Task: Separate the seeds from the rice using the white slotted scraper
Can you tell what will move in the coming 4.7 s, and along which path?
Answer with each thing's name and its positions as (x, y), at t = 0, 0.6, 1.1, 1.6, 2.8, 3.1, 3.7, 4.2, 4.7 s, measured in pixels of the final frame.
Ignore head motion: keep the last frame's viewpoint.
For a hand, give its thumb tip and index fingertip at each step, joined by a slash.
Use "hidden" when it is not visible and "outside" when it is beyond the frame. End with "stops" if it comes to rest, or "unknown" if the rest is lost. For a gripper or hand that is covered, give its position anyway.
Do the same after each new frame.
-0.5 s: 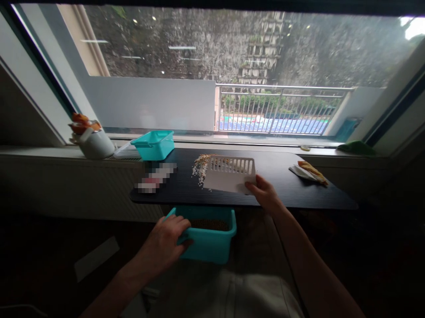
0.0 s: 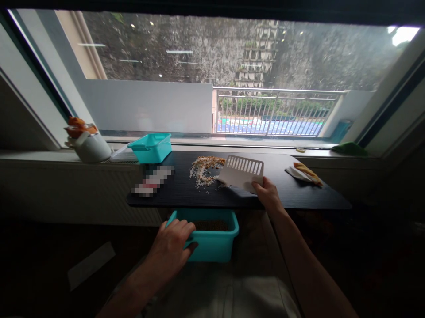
white slotted scraper: (241, 175) (233, 172) (236, 174) (230, 175) (226, 175) (216, 182) (216, 179) (237, 168) (232, 168)
teal plastic tub with green beans: (205, 235) (205, 235) (205, 235) (205, 235) (205, 235) (195, 237) (202, 237) (204, 234) (204, 234)
left hand: (193, 242)/(193, 240) (193, 241)/(194, 240) (193, 241)/(194, 240) (193, 240)/(194, 240) (193, 240)/(194, 239) (180, 245)/(181, 244) (189, 242)/(190, 239) (193, 241)/(194, 240) (193, 241)/(194, 239)
right hand: (252, 182)/(252, 180) (245, 179)/(244, 176) (248, 182)/(247, 178) (243, 182)/(241, 177) (239, 181)/(237, 176) (232, 189)/(230, 184) (231, 186)/(229, 183) (246, 176)/(247, 174) (242, 175)/(242, 171)

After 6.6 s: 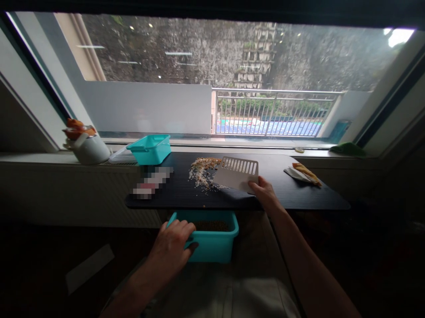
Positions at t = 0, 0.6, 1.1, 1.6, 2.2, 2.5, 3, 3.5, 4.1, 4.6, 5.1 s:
white slotted scraper: (236, 175) (233, 178) (232, 174) (228, 174) (224, 176) (230, 178) (234, 189) (225, 177) (230, 173) (226, 176) (226, 179)
right hand: (248, 182)/(248, 179) (246, 184)/(244, 180) (244, 180)/(243, 176) (241, 180)/(238, 175) (238, 183)/(235, 178) (245, 185)/(242, 180) (251, 196)/(249, 190) (237, 186)/(237, 184) (241, 179)/(241, 177) (240, 183)/(237, 179) (241, 185)/(238, 181)

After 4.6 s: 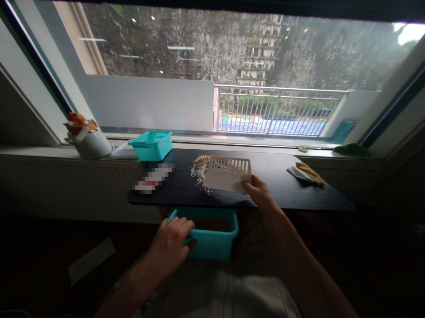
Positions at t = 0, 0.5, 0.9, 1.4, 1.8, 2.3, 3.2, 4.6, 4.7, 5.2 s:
white slotted scraper: (228, 174) (228, 177) (230, 179) (225, 179) (221, 178) (229, 168) (230, 167) (226, 169) (225, 170) (221, 173)
teal plastic tub with green beans: (204, 233) (204, 234) (203, 234) (203, 234) (204, 234) (203, 234) (204, 233) (198, 236) (193, 237) (189, 236)
left hand: (190, 238)/(193, 237) (190, 239)/(193, 237) (191, 239)/(193, 237) (191, 239)/(192, 238) (192, 239)/(193, 239) (191, 238)/(193, 238) (192, 238)/(193, 238) (182, 244)/(183, 242) (175, 244)/(177, 242) (172, 243)/(173, 241)

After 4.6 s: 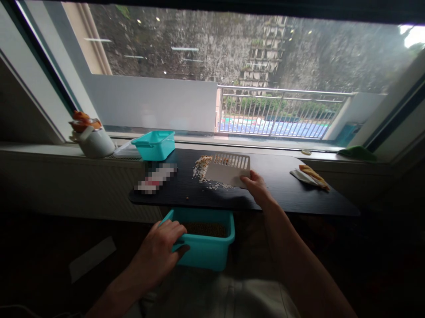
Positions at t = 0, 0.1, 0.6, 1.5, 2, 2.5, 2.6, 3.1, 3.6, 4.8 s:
white slotted scraper: (228, 170) (227, 171) (224, 175) (221, 171) (228, 165) (229, 167) (230, 168) (225, 169) (225, 168) (186, 178)
teal plastic tub with green beans: (200, 238) (194, 238) (190, 237) (199, 237) (199, 236) (200, 236) (200, 236) (200, 237) (199, 235) (155, 234)
left hand: (183, 245)/(184, 243) (177, 245)/(178, 243) (174, 244)/(175, 242) (181, 240)/(184, 239) (184, 238)/(186, 239) (184, 239)/(187, 239) (185, 238)/(186, 239) (184, 239)/(186, 239) (182, 240)/(185, 239) (129, 244)/(135, 240)
right hand: (240, 177)/(238, 172) (240, 177)/(238, 172) (238, 183)/(236, 179) (233, 178)/(231, 174) (238, 173)/(238, 170) (240, 173)/(239, 170) (240, 173)/(239, 170) (236, 174)/(234, 170) (238, 174)/(235, 170) (201, 183)/(200, 179)

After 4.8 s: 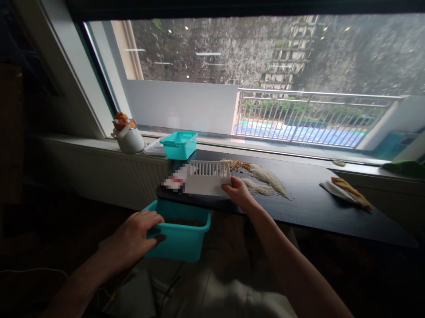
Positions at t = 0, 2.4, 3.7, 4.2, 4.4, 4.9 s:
white slotted scraper: (208, 178) (275, 164) (265, 165) (256, 169) (262, 170) (245, 183)
teal plastic tub with green beans: (177, 229) (229, 250) hidden hidden hidden (213, 234)
left hand: (155, 235)/(160, 232) (209, 270)/(205, 271) unknown
right hand: (223, 185)/(221, 181) (285, 175)/(282, 174) (278, 174)/(275, 175) (268, 177)/(265, 176) (275, 181)/(271, 179) (261, 191)/(257, 190)

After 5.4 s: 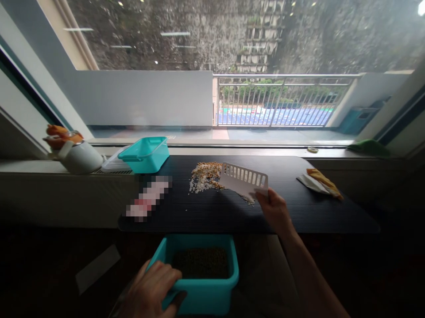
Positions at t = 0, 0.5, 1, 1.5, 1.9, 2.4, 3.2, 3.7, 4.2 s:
white slotted scraper: (244, 181) (246, 183) (243, 187) (228, 197) (240, 209) (251, 179) (247, 184) (246, 195) (242, 203)
teal plastic tub with green beans: (197, 269) (208, 267) (208, 268) (207, 271) (204, 270) (209, 267) (209, 268) (210, 268) (206, 268)
left hand: (174, 286)/(180, 285) (188, 281)/(193, 281) (188, 281)/(193, 278) (185, 283)/(191, 283) (183, 283)/(189, 281) (189, 281)/(195, 278) (189, 282)/(196, 279) (190, 281)/(195, 280) (186, 281)/(191, 278)
right hand: (256, 192)/(254, 188) (259, 194)/(257, 190) (257, 198)/(254, 194) (245, 206)/(241, 205) (259, 219)/(253, 212) (263, 193)/(262, 192) (260, 196)/(257, 194) (261, 209)/(257, 205) (261, 214)/(256, 209)

